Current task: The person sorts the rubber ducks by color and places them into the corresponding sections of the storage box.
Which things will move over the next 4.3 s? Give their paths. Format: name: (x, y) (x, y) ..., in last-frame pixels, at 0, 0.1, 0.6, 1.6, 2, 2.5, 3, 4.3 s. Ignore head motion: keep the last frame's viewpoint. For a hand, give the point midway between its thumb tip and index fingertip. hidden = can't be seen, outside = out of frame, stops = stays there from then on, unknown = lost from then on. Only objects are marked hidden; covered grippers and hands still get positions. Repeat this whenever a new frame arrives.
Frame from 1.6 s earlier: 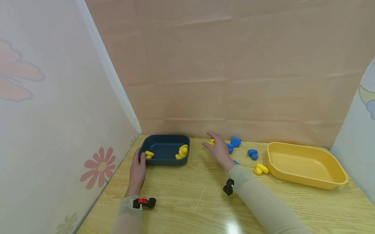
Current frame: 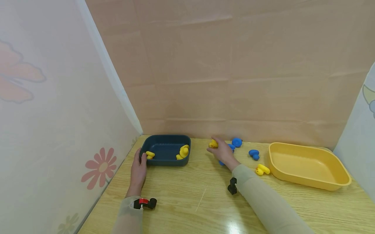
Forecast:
yellow rubber duck: (213, 144) (213, 144) (212, 146) (211, 147) (208, 145) (198, 144) (188, 146) (177, 155)
right hand: (213, 143) (213, 143) (213, 146) (212, 146) (210, 144) (198, 144) (188, 146) (180, 150)

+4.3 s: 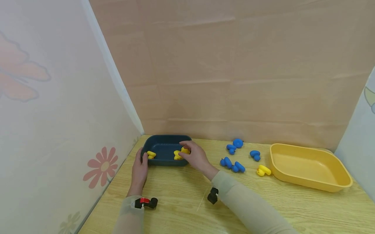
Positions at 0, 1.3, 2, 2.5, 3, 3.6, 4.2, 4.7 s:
yellow rubber duck: (178, 155) (162, 157) stops
right hand: (182, 150) (202, 147) (224, 153) (239, 158) (251, 163) (256, 169) (257, 170) (257, 172)

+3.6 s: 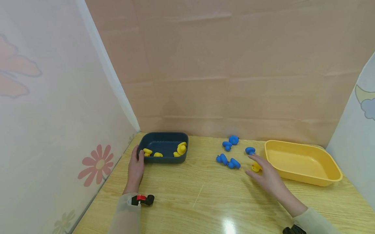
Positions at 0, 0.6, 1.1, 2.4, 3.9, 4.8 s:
yellow rubber duck: (257, 167) (254, 167) (253, 167) (245, 159) (205, 147) (192, 148)
right hand: (251, 165) (252, 166) (252, 169) (246, 160) (205, 147) (191, 148)

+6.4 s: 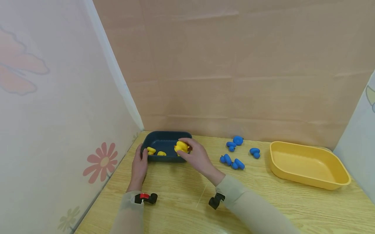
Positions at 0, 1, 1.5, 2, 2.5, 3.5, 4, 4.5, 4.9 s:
yellow rubber duck: (181, 147) (174, 149) (174, 148) (171, 153) stops
left hand: (144, 147) (144, 147) (144, 147) (144, 147) (144, 147) (144, 144) (156, 140) (176, 141) (193, 144)
right hand: (180, 147) (173, 149) (173, 149) (173, 149) (177, 149) (192, 151) (206, 153) (226, 156) (242, 159)

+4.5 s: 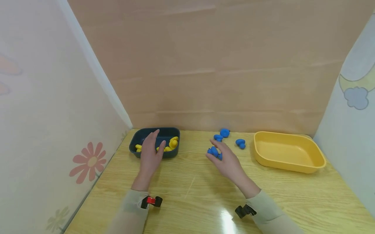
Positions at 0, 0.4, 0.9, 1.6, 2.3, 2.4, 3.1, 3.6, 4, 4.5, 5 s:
yellow plastic tray: (289, 152) (289, 152) (289, 152) (289, 152) (289, 152) (289, 152) (289, 152) (287, 150) (283, 149) (279, 149) (279, 149)
left hand: (163, 137) (180, 139) (197, 142) (210, 145) (218, 146) (219, 147) (219, 148) (217, 149) stops
right hand: (211, 148) (227, 150) (249, 152) (278, 150) (308, 151) (312, 152) (328, 158) (323, 154) (317, 153) (314, 153) (314, 153)

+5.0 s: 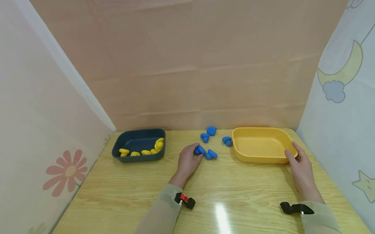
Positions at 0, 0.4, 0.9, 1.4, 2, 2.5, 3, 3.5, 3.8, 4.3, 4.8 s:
blue rubber duck: (200, 150) (200, 151) (199, 149) (202, 146) (214, 143) (229, 144) (238, 145) (242, 146) (244, 146) (247, 152) (247, 152)
left hand: (204, 151) (204, 151) (203, 149) (206, 147) (218, 144) (234, 145) (244, 146) (248, 146) (249, 147) (245, 145) (232, 144)

